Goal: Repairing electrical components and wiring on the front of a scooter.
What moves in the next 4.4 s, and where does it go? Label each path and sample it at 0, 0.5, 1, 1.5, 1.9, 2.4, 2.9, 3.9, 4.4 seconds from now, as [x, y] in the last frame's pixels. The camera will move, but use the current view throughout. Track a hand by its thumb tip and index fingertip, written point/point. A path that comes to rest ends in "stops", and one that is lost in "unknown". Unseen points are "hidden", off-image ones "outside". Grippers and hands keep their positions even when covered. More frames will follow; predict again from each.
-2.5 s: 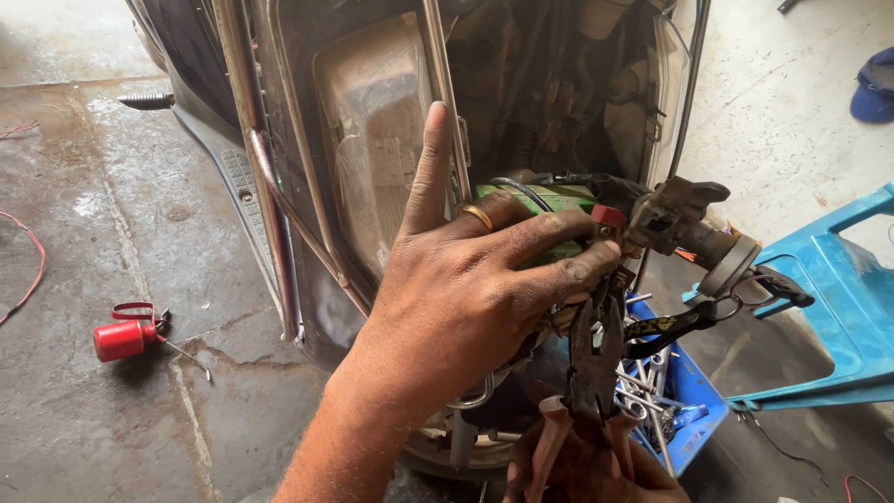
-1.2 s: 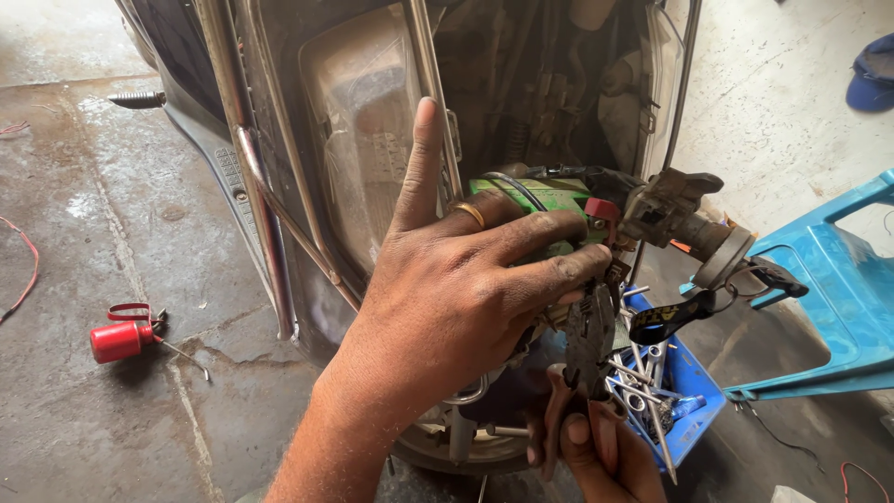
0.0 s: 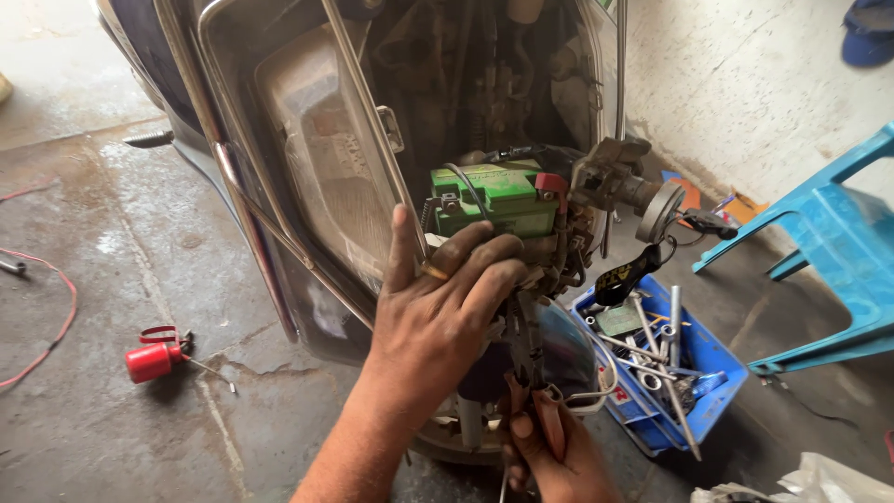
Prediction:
pliers with red handles: [529, 370] [513, 371] [496, 376] [490, 380] [489, 384] [492, 389] [482, 380] [509, 391] [552, 371]
black sleeved cable: [481, 208] [495, 231] [487, 234] [488, 234] [492, 230] [496, 229] [492, 229] [501, 229] [519, 209]
left hand: [495, 277]/[512, 259] [488, 343]/[486, 318] [464, 299]/[457, 260] [465, 295]/[468, 271] [472, 290]/[479, 271] [473, 290]/[490, 275] [469, 294]/[488, 276] [477, 286]/[483, 270] [535, 298]/[563, 274]
right hand: [516, 406]/[506, 404] [503, 422]/[492, 411] [484, 426]/[467, 430] [479, 434]/[453, 437] [479, 436]/[449, 438] [487, 441]/[454, 440] [473, 441]/[454, 414] [538, 447]/[484, 468] [559, 446]/[528, 420]

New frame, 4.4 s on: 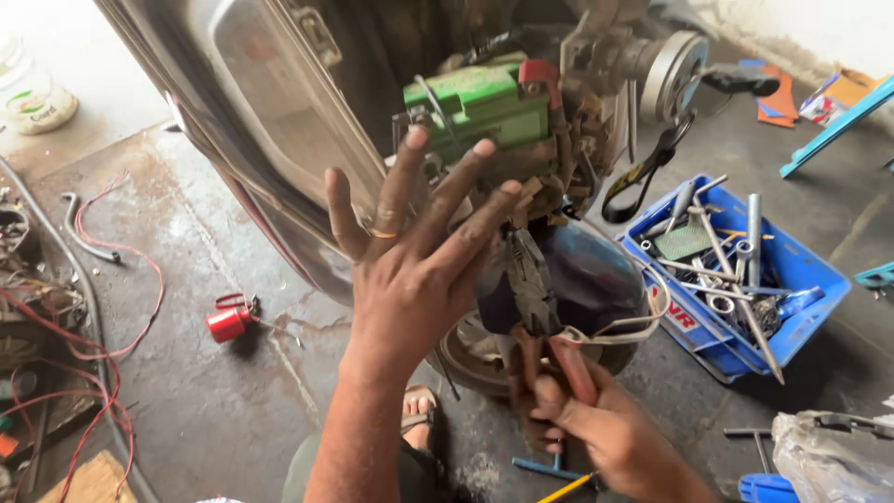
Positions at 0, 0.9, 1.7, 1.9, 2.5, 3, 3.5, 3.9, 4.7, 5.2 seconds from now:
pliers with red handles: [538, 312] [576, 252] [586, 263] [596, 198] [567, 191] [542, 162] [527, 207] [430, 193] [391, 182] [394, 189]
black sleeved cable: [447, 123] [384, 127] [384, 134] [377, 132] [383, 140] [377, 147] [349, 158] [279, 135] [265, 139] [269, 140]
left hand: [487, 227]/[509, 193] [441, 202]/[438, 159] [438, 223]/[428, 209] [429, 220]/[424, 215] [406, 233]/[417, 216] [408, 233]/[408, 224] [376, 227]/[360, 208] [312, 200]/[272, 173] [295, 221]/[279, 191] [298, 219]/[287, 193]
right hand: [543, 391]/[516, 366] [554, 313]/[542, 263] [519, 321]/[529, 327] [491, 264]/[521, 272] [455, 230]/[478, 233] [457, 220]/[471, 200] [496, 258]/[522, 229] [449, 230]/[455, 191] [434, 206]/[380, 157] [440, 227]/[384, 177]

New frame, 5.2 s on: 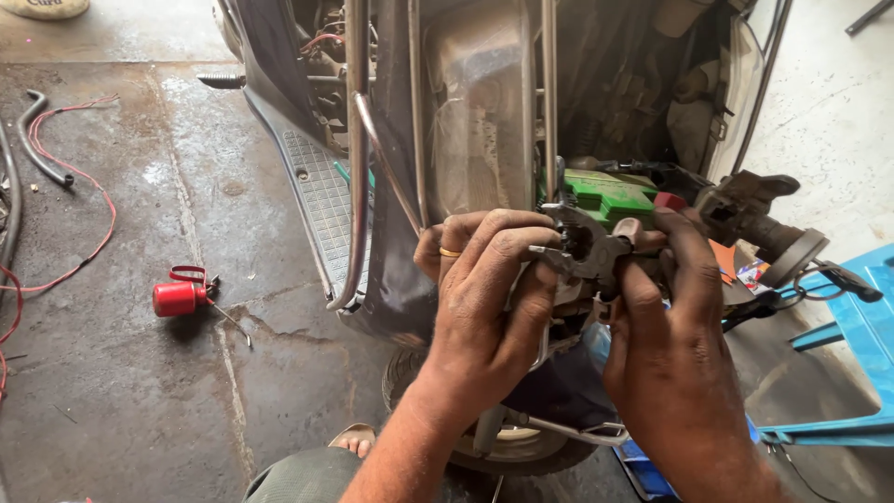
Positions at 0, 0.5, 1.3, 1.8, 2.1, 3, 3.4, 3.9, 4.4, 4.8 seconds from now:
pliers with red handles: [603, 260] [614, 270] [600, 296] [598, 297] [599, 299] [660, 279] [660, 277] [622, 263] [617, 247] [621, 239]
black sleeved cable: [562, 189] [567, 204] [572, 204] [568, 205] [568, 204] [566, 183] [557, 181] [553, 176] [576, 186] [579, 185]
left hand: [550, 265]/[555, 239] [555, 280]/[563, 251] [551, 296]/[553, 285] [552, 296]/[550, 289] [551, 301]/[550, 292] [607, 277]/[593, 243] [608, 269]/[590, 235] [562, 247]/[562, 227] [541, 251]/[553, 221] [547, 255]/[564, 227]
right hand: [620, 305]/[625, 253] [653, 298]/[647, 271] [617, 305]/[666, 238] [611, 302]/[651, 259] [630, 313]/[645, 270] [629, 344]/[624, 300] [625, 335]/[618, 320] [614, 291]/[655, 200] [660, 259]/[686, 164] [674, 220]/[659, 139]

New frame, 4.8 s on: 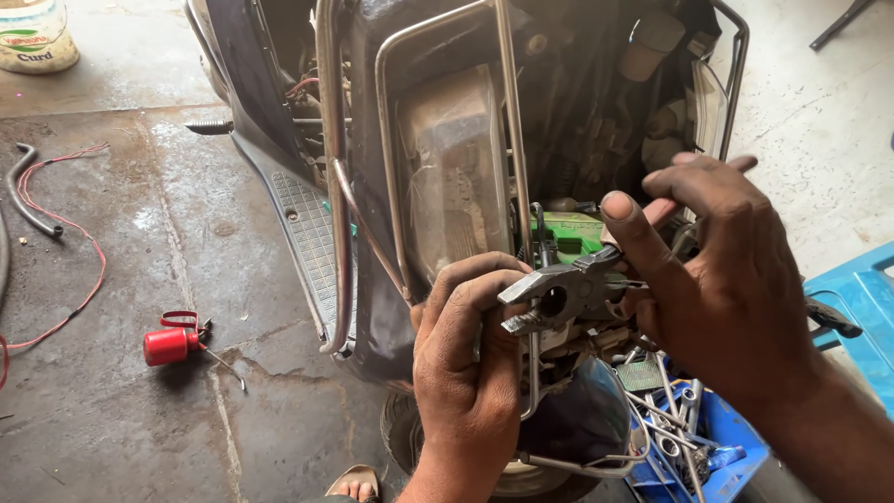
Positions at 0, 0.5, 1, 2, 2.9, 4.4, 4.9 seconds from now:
pliers with red handles: [588, 286] [590, 285] [590, 284] [629, 270] [632, 352] hidden hidden
black sleeved cable: [542, 240] [542, 237] [540, 242] hidden hidden [616, 247] [592, 241]
left hand: [516, 308]/[529, 281] [519, 302]/[527, 283] [520, 300]/[525, 285] [520, 281]/[516, 273] [572, 303]/[584, 242] [615, 308]/[606, 293] [573, 281]/[567, 259]
right hand: [642, 262]/[612, 198] [645, 262]/[600, 203] [587, 271]/[636, 221] [624, 327]/[603, 272] [611, 407]/[599, 409] unknown

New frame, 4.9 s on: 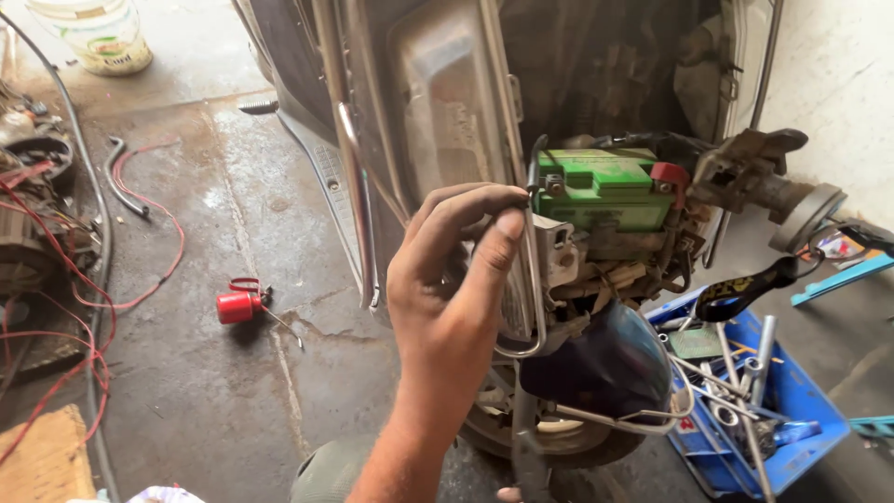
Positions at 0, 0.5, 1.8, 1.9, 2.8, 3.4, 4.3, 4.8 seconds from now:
pliers with red handles: hidden [629, 415] [575, 221] [572, 227] [578, 241] [580, 252] [574, 262] [596, 244]
black sleeved cable: [534, 173] [517, 171] [520, 171] [514, 175] [504, 176] [500, 182] [508, 188] [514, 174]
left hand: [514, 220]/[510, 196] [487, 212]/[494, 185] [488, 231]/[512, 212] [481, 241]/[503, 217] [470, 251]/[503, 229] [468, 260]/[499, 253] [458, 285]/[498, 279] [504, 252]/[521, 242]

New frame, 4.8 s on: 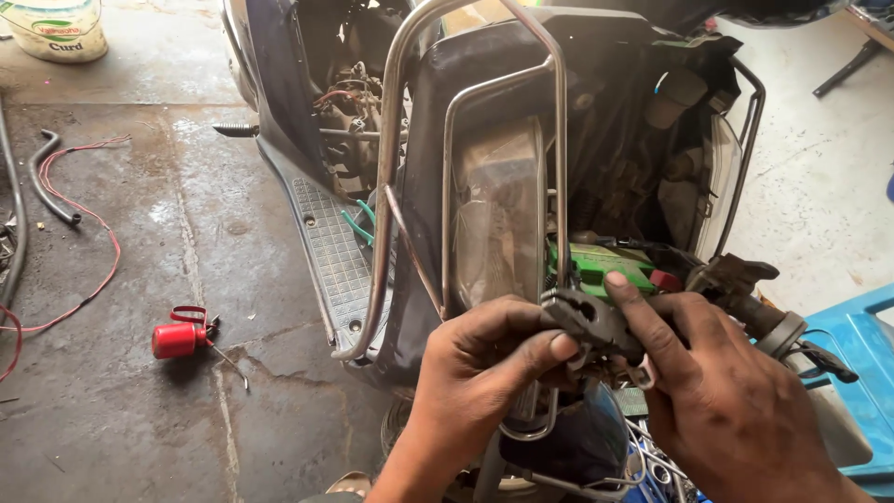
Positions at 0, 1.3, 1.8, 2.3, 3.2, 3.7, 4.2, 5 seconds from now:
pliers with red handles: [610, 330] [761, 237] [675, 334] [629, 362] [614, 315] [613, 323] [605, 329] [601, 331]
left hand: [561, 340]/[571, 331] [576, 314]/[567, 279] [559, 310]/[560, 306] [546, 306]/[543, 307] [561, 325]/[569, 308] [560, 335]/[569, 311] [555, 341]/[561, 311] [551, 339]/[557, 316]
right hand: [647, 371]/[621, 287] [638, 251]/[667, 218] [588, 311]/[632, 285] [650, 348]/[623, 285] [644, 353]/[633, 260] [659, 350]/[634, 267] [664, 344]/[614, 277] [651, 340]/[627, 281]

